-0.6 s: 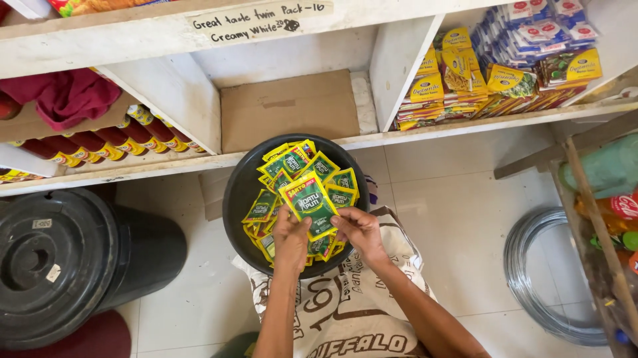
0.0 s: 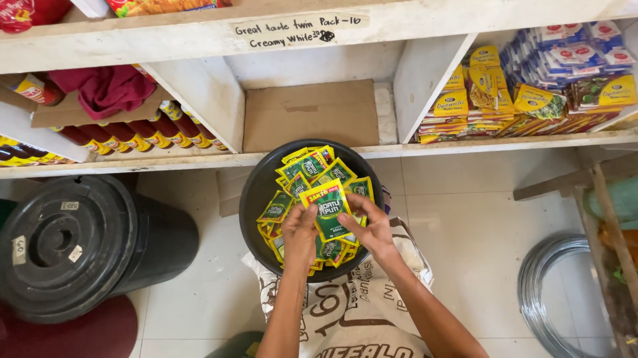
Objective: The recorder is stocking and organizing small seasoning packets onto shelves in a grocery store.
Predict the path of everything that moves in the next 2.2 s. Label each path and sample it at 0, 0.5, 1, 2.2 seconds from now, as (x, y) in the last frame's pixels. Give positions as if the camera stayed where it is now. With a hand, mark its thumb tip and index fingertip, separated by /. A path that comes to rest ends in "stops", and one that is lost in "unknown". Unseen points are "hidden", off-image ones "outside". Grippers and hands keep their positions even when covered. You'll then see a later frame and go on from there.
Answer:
bunch of green and yellow Datu Puti sachets: (330, 210) (325, 213) (326, 205) (317, 197)
left hand: (313, 206)/(316, 205) (307, 207)/(309, 200) (329, 223)/(311, 191) (329, 229)/(301, 187)
right hand: (339, 215)/(342, 198) (359, 194)/(351, 194) (349, 213)/(346, 211) (347, 216)/(346, 196)

